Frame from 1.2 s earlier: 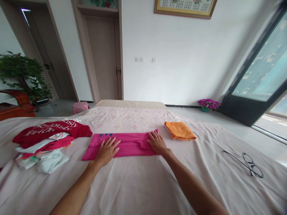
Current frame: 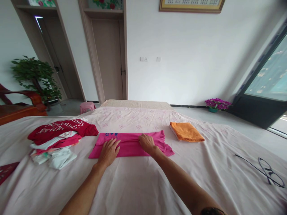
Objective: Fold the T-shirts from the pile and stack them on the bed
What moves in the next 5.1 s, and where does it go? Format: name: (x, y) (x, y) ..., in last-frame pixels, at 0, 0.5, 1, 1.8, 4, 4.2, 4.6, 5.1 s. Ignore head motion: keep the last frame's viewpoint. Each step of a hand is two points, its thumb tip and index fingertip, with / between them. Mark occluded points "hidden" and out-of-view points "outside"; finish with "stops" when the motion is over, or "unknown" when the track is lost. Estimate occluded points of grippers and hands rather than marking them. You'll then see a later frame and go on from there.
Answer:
pink T-shirt: (131, 145) (131, 145) (131, 144) (131, 145) (144, 145) stops
left hand: (118, 147)/(120, 141) (118, 146)/(120, 141) (117, 146)/(119, 143) (120, 139)/(121, 137) (136, 137)/(136, 137) (135, 134)/(136, 134) (142, 145)/(141, 137) (125, 139)/(123, 134)
right hand: (141, 139)/(140, 141) (142, 142)/(141, 143) (143, 143)/(142, 145) (152, 141)/(153, 134) (153, 141)/(154, 134) (153, 141)/(154, 134) (153, 141)/(153, 134) (164, 135)/(162, 135)

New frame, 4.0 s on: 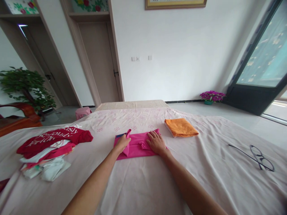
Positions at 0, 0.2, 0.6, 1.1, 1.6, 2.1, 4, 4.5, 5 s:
pink T-shirt: (139, 145) (139, 145) (140, 145) (138, 146) (122, 149) (118, 150) (120, 148) (131, 147) (136, 145)
left hand: (131, 139)/(130, 138) (129, 135)/(130, 136) (137, 146)/(136, 138) (120, 142)/(117, 137) (104, 145)/(103, 140) (135, 150)/(137, 149) (104, 143)/(105, 140) (131, 135)/(130, 131) (131, 139)/(129, 133)
right hand: (147, 140)/(148, 133) (147, 140)/(148, 133) (147, 140)/(148, 133) (158, 133)/(156, 133) (159, 142)/(156, 140) (149, 152)/(150, 151) unknown

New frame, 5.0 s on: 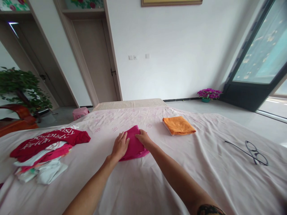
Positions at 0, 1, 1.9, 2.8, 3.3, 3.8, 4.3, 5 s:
pink T-shirt: (134, 145) (129, 147) (118, 149) (119, 149) (116, 149) (125, 149) (132, 145) (136, 146)
left hand: (129, 138)/(127, 133) (123, 131)/(125, 130) (112, 149)/(112, 144) (119, 150)/(119, 142) (101, 148)/(100, 147) (121, 137)/(120, 131) (127, 137)/(126, 132) (133, 142)/(132, 136)
right hand: (136, 136)/(135, 134) (126, 132)/(127, 126) (122, 148)/(120, 142) (122, 149)/(120, 140) (119, 154)/(116, 146) (128, 129)/(122, 134) (136, 138)/(136, 135) (137, 143)/(139, 135)

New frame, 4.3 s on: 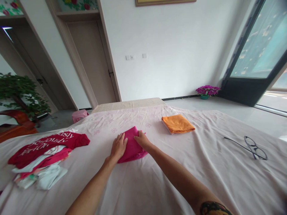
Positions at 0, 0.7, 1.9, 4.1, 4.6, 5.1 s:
pink T-shirt: (132, 146) (135, 146) (131, 147) (177, 118) (178, 122) (178, 123)
left hand: (126, 138)/(125, 133) (133, 143)/(131, 136) (121, 150)/(118, 143) (118, 150)/(117, 143) stops
right hand: (135, 138)/(135, 135) (137, 144)/(138, 135) (135, 139)/(136, 138) (180, 120)/(183, 119) (180, 125)/(182, 123) (193, 127)/(193, 124)

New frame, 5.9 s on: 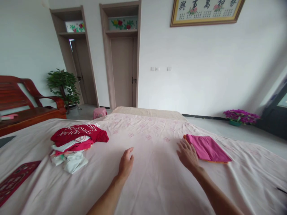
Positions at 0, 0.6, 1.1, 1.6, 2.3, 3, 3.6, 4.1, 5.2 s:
red T-shirt with white lettering: (79, 133) (82, 132) (85, 132) (118, 144) (126, 148) (136, 152) (137, 148) (142, 148) (145, 156)
left hand: (132, 157)/(133, 149) (80, 134)/(77, 130) (76, 129)/(71, 130) (135, 142)/(137, 139) (112, 143)/(111, 143) (122, 149)/(123, 145) (114, 152)/(114, 144) (138, 162)/(139, 163) (127, 157)/(123, 148)
right hand: (179, 150)/(178, 142) (166, 158)/(165, 151) (166, 158)/(165, 151) (167, 158)/(165, 152) (153, 153)/(149, 154) (145, 175)/(145, 165) (165, 154)/(163, 154) (179, 146)/(179, 147) (154, 175)/(152, 166)

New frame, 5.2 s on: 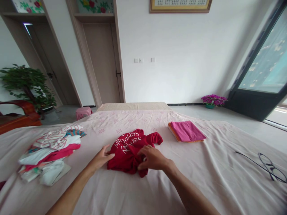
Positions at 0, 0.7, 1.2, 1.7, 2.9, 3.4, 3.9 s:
red T-shirt with white lettering: (131, 149) (143, 138) (149, 131) (124, 102) (129, 133) (133, 144) (134, 149)
left hand: (114, 154)/(111, 145) (136, 152)/(133, 140) (106, 133)/(106, 128) (84, 98)/(85, 91) (98, 147)/(102, 144) (97, 168)/(104, 169) (113, 146)/(113, 146)
right hand: (141, 165)/(140, 157) (158, 120)/(159, 123) (183, 111)/(183, 113) (160, 92)/(160, 95) (147, 133)/(149, 130) (168, 147)/(165, 145) (155, 131)/(159, 132)

